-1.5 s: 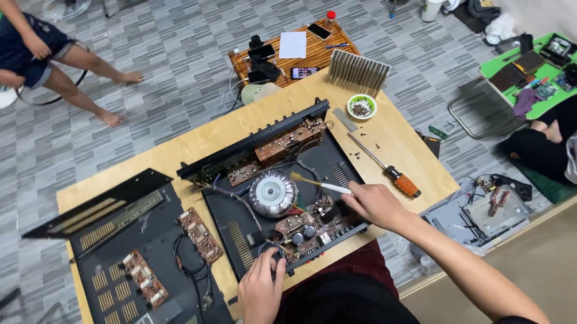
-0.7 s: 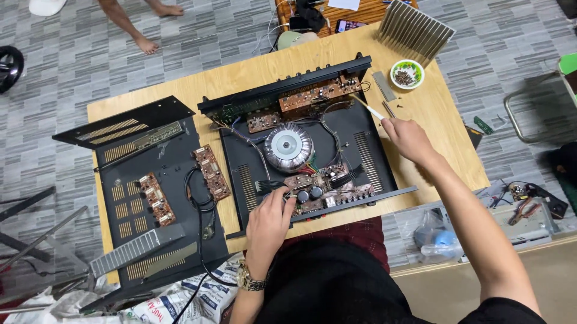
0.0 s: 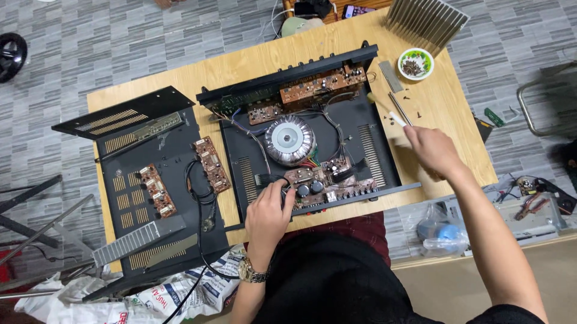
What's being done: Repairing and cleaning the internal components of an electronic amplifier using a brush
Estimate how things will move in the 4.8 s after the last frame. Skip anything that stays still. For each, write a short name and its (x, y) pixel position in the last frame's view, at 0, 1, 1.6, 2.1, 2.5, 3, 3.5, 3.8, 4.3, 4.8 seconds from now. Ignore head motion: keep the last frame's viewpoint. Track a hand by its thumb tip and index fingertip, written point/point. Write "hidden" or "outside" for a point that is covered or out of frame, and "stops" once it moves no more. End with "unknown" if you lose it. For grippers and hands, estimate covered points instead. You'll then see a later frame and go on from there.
small white-handled brush: (392, 115) (400, 115) (369, 94) (407, 122) (315, 155) (324, 147) (316, 145) (320, 143) (400, 118) (365, 95)
right hand: (405, 128)/(409, 144) (413, 134)/(414, 148) (376, 103)/(383, 115) (421, 141)/(426, 162) (332, 171)/(344, 176) (333, 166)/(345, 167) (334, 165)/(343, 169) (335, 164)/(339, 164) (413, 136)/(415, 137) (373, 105)/(378, 105)

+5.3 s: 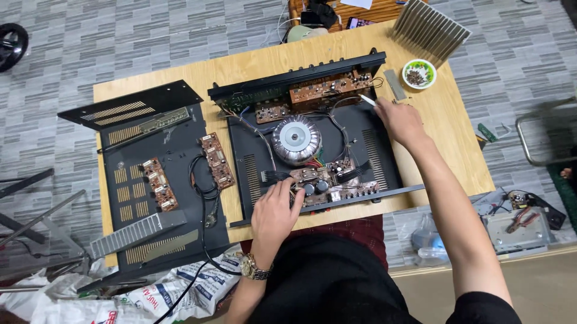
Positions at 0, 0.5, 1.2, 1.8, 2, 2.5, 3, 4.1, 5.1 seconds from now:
small white-handled brush: (365, 98) (367, 103) (354, 100) (348, 99) (349, 103) (393, 126) (272, 191) (265, 127) (279, 117)
left hand: (304, 192)/(294, 182) (303, 192)/(293, 183) (304, 191)/(294, 181) (305, 192)/(295, 182) (305, 191)/(295, 182) (304, 191)/(295, 182) (286, 200)/(287, 194) (260, 130)/(255, 137) (274, 121)/(272, 125)
right hand: (376, 108)/(381, 110) (380, 113)/(385, 114) (365, 109)/(370, 111) (358, 108)/(363, 107) (363, 112)/(366, 111) (408, 143)/(411, 143) (291, 208)/(296, 206) (359, 167)/(361, 167) (358, 166)/(359, 164)

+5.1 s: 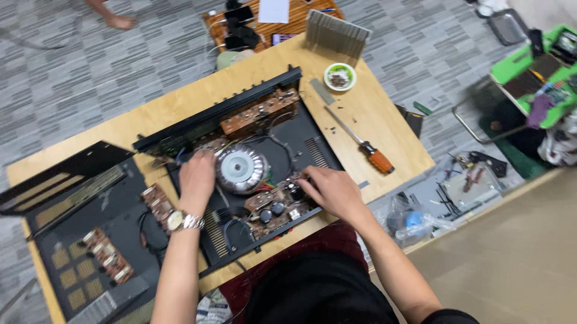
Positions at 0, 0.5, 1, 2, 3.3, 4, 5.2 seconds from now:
small white-handled brush: (219, 150) (217, 151) (213, 146) (219, 141) (219, 145) (205, 160) (250, 202)
left hand: (214, 156)/(215, 160) (212, 156)/(211, 153) (211, 148)/(210, 151) (212, 150)/(215, 140) (207, 154)/(208, 150) (188, 171)/(191, 168) (242, 219)/(239, 219)
right hand: (302, 182)/(304, 179) (301, 183)/(302, 178) (297, 181)/(300, 176) (298, 182)/(300, 179) (298, 181)/(301, 178) (294, 185)/(297, 180) (244, 91)/(260, 86)

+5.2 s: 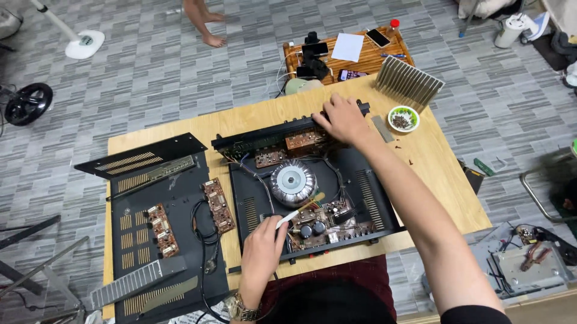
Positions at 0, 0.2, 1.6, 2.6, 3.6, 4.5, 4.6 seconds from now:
small white-handled brush: (296, 212) (296, 212) (297, 195) (329, 148) (332, 136) (341, 136) (340, 138)
left hand: (285, 226)/(282, 226) (286, 225)/(283, 225) (293, 215)/(293, 207) (319, 166)/(314, 148) (318, 170)/(313, 160) stops
right hand: (312, 115)/(326, 112) (315, 119)/(329, 115) (300, 212)/(294, 204) (323, 159)/(326, 154) (322, 146)/(323, 152) (328, 146)/(327, 150) (327, 147)/(325, 151)

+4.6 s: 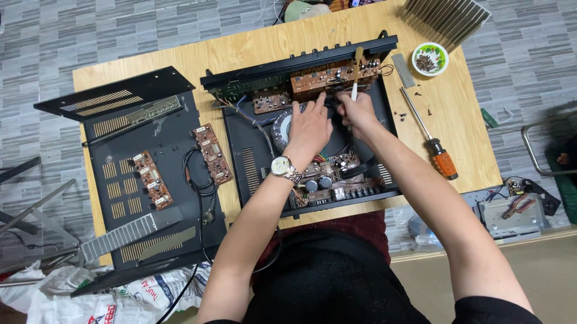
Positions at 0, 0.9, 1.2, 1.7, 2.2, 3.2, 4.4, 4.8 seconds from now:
left hand: (330, 121)/(322, 112) (331, 123)/(323, 114) (332, 123)/(324, 112) (333, 124)/(326, 101) (334, 125)/(325, 104) (337, 122)/(329, 99) (334, 125)/(325, 101) (336, 124)/(325, 102)

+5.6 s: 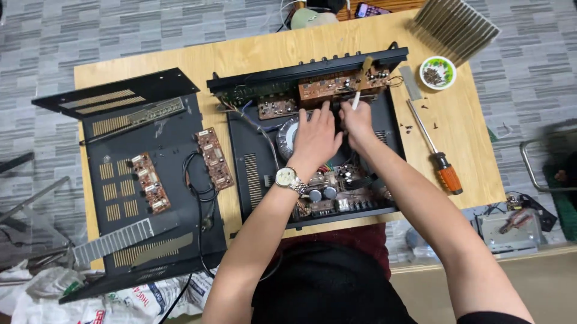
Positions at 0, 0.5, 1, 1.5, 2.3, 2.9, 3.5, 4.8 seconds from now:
small white-handled brush: (359, 91) (351, 95) (351, 92) (357, 91) (354, 93) (345, 102) (300, 116) hidden
left hand: (343, 135)/(330, 112) (341, 139)/(332, 118) (342, 136)/(335, 116) (341, 135)/(334, 113) (340, 138)/(333, 114) (343, 138)/(336, 119) (431, 191)/(441, 150) (334, 206)/(325, 192)
right hand: (342, 103)/(340, 111) (338, 108)/(334, 116) (339, 107)/(335, 114) (340, 104)/(338, 111) (339, 107)/(337, 113) (347, 111)/(349, 109) (323, 115)/(319, 98) (454, 182)/(454, 180)

